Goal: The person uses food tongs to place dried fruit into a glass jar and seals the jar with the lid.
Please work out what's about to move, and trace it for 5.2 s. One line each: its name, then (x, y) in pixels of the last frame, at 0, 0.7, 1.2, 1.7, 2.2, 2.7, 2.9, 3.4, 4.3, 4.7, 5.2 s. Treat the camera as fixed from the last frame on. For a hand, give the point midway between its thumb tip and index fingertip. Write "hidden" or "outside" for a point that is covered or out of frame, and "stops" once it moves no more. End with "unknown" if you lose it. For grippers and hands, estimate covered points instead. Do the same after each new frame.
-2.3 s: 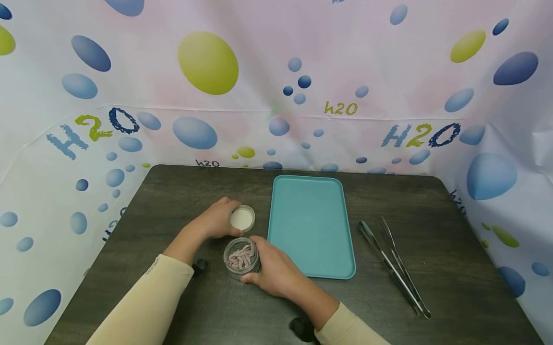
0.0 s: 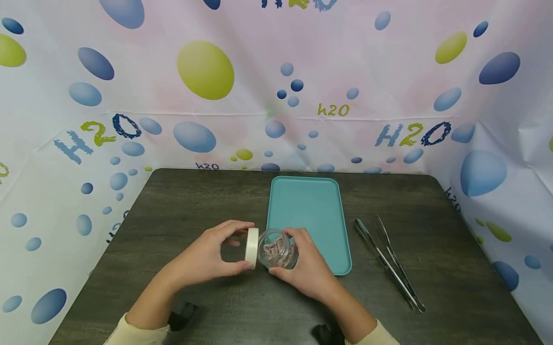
glass jar with dried fruit: (277, 251) (279, 256) (276, 258) (277, 259) (282, 259) (284, 264) (284, 266) (285, 259) (290, 268) (292, 266) (289, 275)
cream round jar lid: (251, 247) (263, 250) (261, 254) (260, 254) (266, 252) (266, 261) (265, 262) (268, 252) (272, 265) (274, 262) (288, 257)
left hand: (254, 244) (268, 243) (262, 246) (263, 250) (271, 246) (268, 264) (268, 266) (271, 248) (274, 265) (275, 260) (284, 258)
right hand: (274, 250) (269, 255) (268, 259) (270, 260) (272, 258) (271, 262) (271, 262) (273, 258) (278, 266) (279, 264) (291, 259)

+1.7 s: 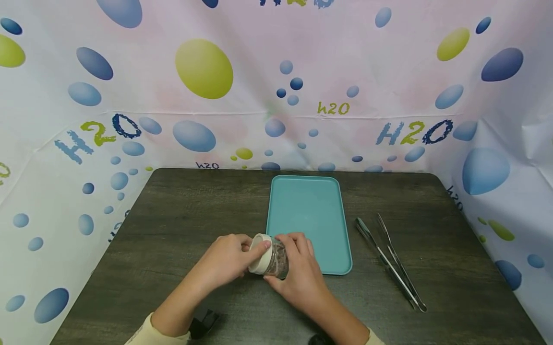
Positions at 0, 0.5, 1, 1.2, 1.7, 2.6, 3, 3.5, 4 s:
glass jar with dried fruit: (276, 259) (281, 259) (284, 264) (284, 265) (285, 259) (290, 268) (291, 266) (289, 275) (305, 292)
cream round jar lid: (260, 254) (265, 252) (265, 261) (264, 262) (267, 252) (272, 265) (273, 262) (288, 257) (304, 280)
left hand: (263, 249) (270, 246) (267, 264) (267, 266) (271, 248) (274, 265) (275, 260) (283, 258) (296, 276)
right hand: (270, 260) (272, 258) (271, 261) (271, 262) (273, 258) (277, 266) (278, 264) (291, 259) (303, 284)

